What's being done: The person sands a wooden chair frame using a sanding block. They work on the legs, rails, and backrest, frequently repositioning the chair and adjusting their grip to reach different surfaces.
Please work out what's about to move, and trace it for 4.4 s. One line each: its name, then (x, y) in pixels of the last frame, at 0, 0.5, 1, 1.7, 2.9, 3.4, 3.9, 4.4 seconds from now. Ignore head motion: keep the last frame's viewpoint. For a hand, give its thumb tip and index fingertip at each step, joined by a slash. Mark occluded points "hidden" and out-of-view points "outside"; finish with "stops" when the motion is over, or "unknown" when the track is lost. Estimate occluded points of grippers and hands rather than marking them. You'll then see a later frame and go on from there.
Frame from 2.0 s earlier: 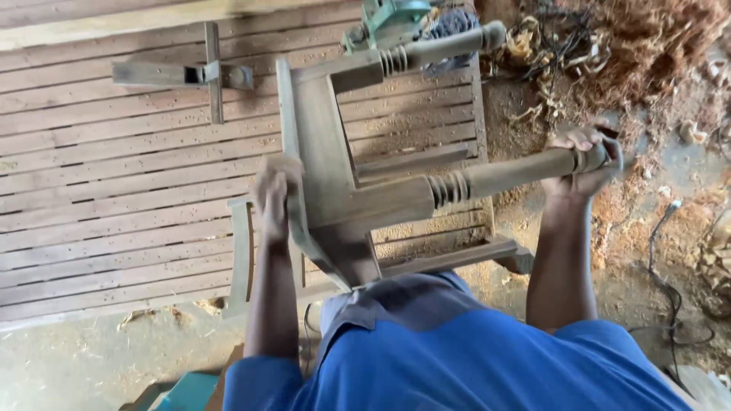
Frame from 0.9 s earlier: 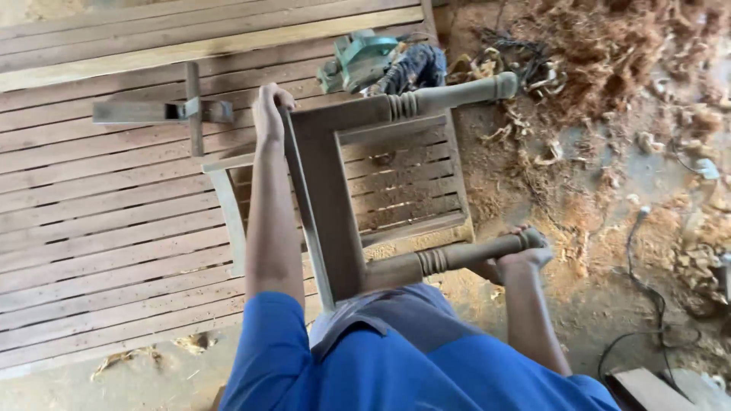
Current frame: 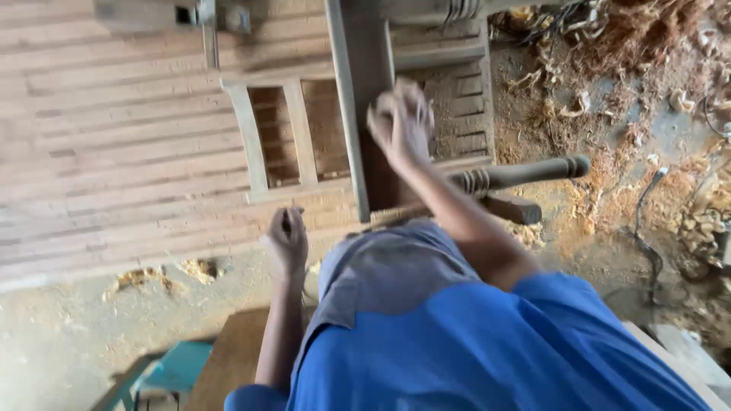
wooden chair: (368, 97) (368, 97) (373, 110) (373, 107) (385, 97) (379, 93) (382, 98) (359, 101)
small brown sanding block: (405, 94) (415, 198) (381, 215) (402, 196) (488, 175) (582, 165) (522, 166) (593, 204)
left hand: (294, 206)/(305, 212) (319, 189)/(318, 178) (339, 170)/(329, 148) (333, 174)/(331, 159) (403, 184)/(366, 154) (424, 210)/(405, 157) (428, 210)/(399, 152) (480, 196)/(471, 173)
right hand: (366, 119)/(381, 108) (404, 204)/(409, 199) (377, 220)/(388, 215) (400, 192)/(408, 190) (480, 179)/(481, 178) (543, 169)/(544, 156) (514, 168)/(516, 175) (592, 198)/(588, 198)

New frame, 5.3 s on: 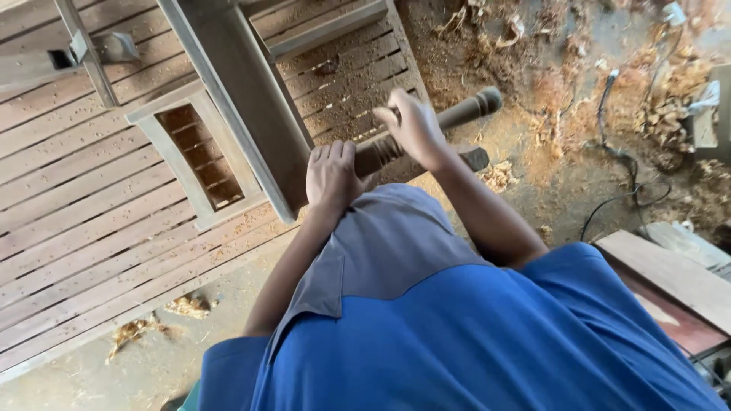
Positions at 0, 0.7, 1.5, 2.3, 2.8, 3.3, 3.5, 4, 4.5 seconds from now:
wooden chair: (254, 103) (257, 104) (248, 89) (245, 89) (245, 93) stops
small brown sanding block: (391, 115) (377, 135) (347, 142) (339, 161) (353, 138) (345, 142) (339, 144) (321, 153) (319, 162)
left hand: (373, 176)/(350, 152) (368, 175)/(344, 152) (313, 168)/(299, 153) (321, 161)/(300, 145) (329, 170)/(299, 146) (327, 178)/(298, 149) (329, 176)/(300, 149) stops
right hand: (382, 119)/(391, 117) (363, 132)/(378, 127) (339, 148)/(325, 155) (335, 155)/(342, 153) (357, 148)/(356, 147) (358, 139)/(356, 143) (343, 143)/(343, 147) (331, 150)/(334, 152) (324, 160)/(330, 159)

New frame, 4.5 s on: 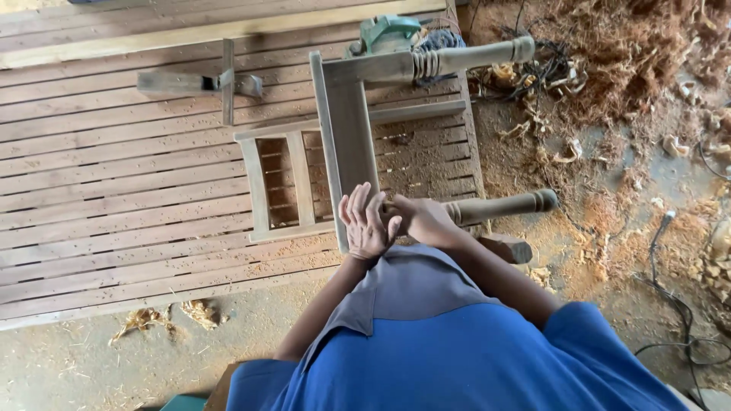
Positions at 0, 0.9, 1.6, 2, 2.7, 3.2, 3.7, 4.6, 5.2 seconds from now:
wooden chair: (351, 143) (351, 143) (350, 140) (351, 140) (352, 145) (354, 152) (348, 153) (346, 128) (346, 144)
small brown sanding block: (388, 209) (416, 209) (390, 203) (410, 197) (490, 197) (508, 212) (457, 201) (359, 180) (330, 63)
left hand: (401, 221)/(382, 192) (402, 220)/(384, 191) (402, 220)/(385, 192) (403, 219)/(386, 193) (414, 222)/(404, 191) (434, 230)/(443, 211) (292, 190)/(296, 190) (339, 189)/(316, 172) (340, 192)/(315, 172)
right hand: (394, 208)/(397, 209) (415, 206)/(415, 209) (399, 205)/(400, 212) (419, 205)/(415, 201) (488, 186)/(482, 188) (518, 208)/(515, 204) (411, 238)/(402, 236) (355, 200)/(373, 168) (327, 83)/(324, 46)

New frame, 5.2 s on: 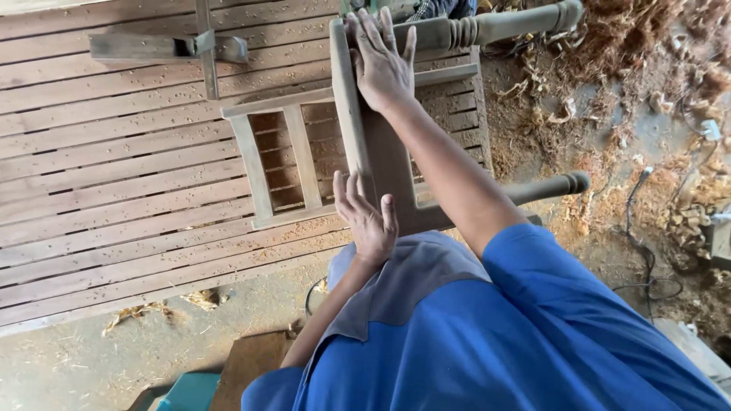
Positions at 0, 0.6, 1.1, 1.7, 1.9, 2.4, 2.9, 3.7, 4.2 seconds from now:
wooden chair: (383, 137) (381, 104) (381, 105) (382, 130) (381, 120) (385, 142) (383, 138) (384, 140) (392, 138)
small brown sanding block: (361, 40) (371, 125) (383, 126) (363, 80) (356, 63) (338, 21) (334, 22) (327, 23) (355, 74)
left hand: (388, 197)/(354, 173) (379, 198)/(351, 172) (380, 198)/(354, 170) (379, 192)/(354, 169) (381, 193)/(357, 170) (379, 191)/(355, 169) (380, 195)/(357, 172) (377, 196)/(352, 170) (374, 91)/(336, 67)
right hand: (357, 63)/(355, 19) (366, 151)/(354, 131) (377, 160)/(369, 137) (334, 39)/(328, 16) (338, 19)/(335, 24) (339, 43)/(333, 20) (320, 33)/(332, 45) (329, 52)/(330, 47) (398, 53)/(391, 33)

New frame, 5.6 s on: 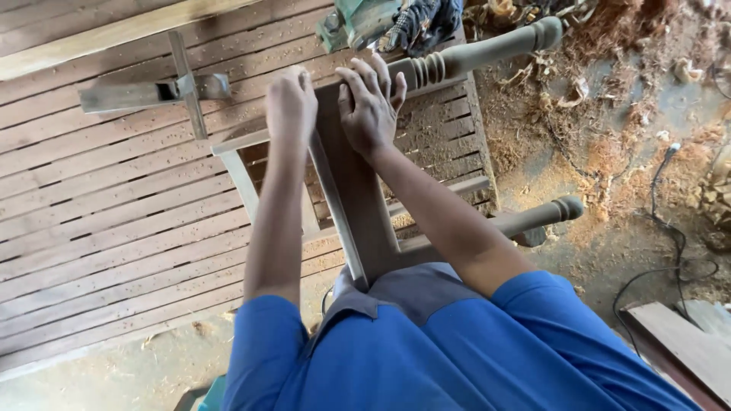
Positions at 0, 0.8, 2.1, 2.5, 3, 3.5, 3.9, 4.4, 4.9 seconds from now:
wooden chair: (352, 183) (364, 176) (365, 188) (368, 193) (365, 188) (363, 191) (358, 185) (367, 191) (365, 184)
small brown sanding block: hidden hidden (369, 275) (377, 298) (368, 247) (399, 264) hidden hidden hidden
left hand: (306, 78)/(307, 79) (313, 126)/(313, 79) (378, 288)/(362, 272) (389, 304)/(371, 293) (374, 265)/(371, 245) (436, 282)/(406, 255) (442, 260)/(393, 228) (427, 191)/(352, 139) (418, 177)/(349, 135)
right hand: (342, 89)/(338, 73) (416, 205)/(420, 178) (487, 213)/(480, 206) (488, 217)/(484, 197) (492, 216)/(483, 198) (490, 217)/(480, 199) (486, 213)/(479, 195) (489, 212)/(483, 198) (494, 215)/(485, 205)

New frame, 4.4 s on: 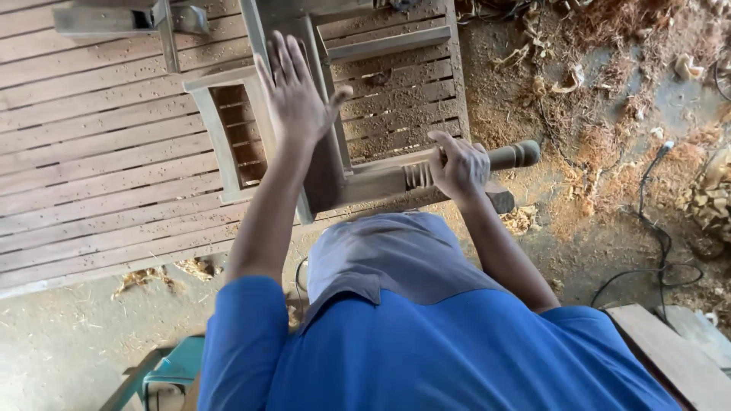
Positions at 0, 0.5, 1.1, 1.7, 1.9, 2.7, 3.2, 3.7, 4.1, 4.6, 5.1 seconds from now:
wooden chair: (311, 114) (306, 104) (305, 113) (299, 106) (310, 113) (312, 108) (305, 110) (296, 104) (298, 108) (299, 104) (306, 110)
small brown sanding block: hidden hidden hidden outside hidden hidden hidden outside outside outside (274, 1)
left hand: (358, 102)/(291, 48) (358, 96)/(286, 41) (319, 46)/outside (349, 23)/outside (321, 17)/outside (338, 25)/outside (340, 23)/outside (375, 25)/outside (360, 21)/outside (376, 32)/outside (336, 13)/outside
right hand: (435, 148)/(430, 134) (437, 147)/(429, 138) (437, 149)/(431, 139) (437, 149)/(431, 139) (442, 148)/(435, 141) (444, 149)/(435, 142) (448, 149)/(438, 143) (448, 149)/(436, 143) (449, 150)/(437, 147) stops

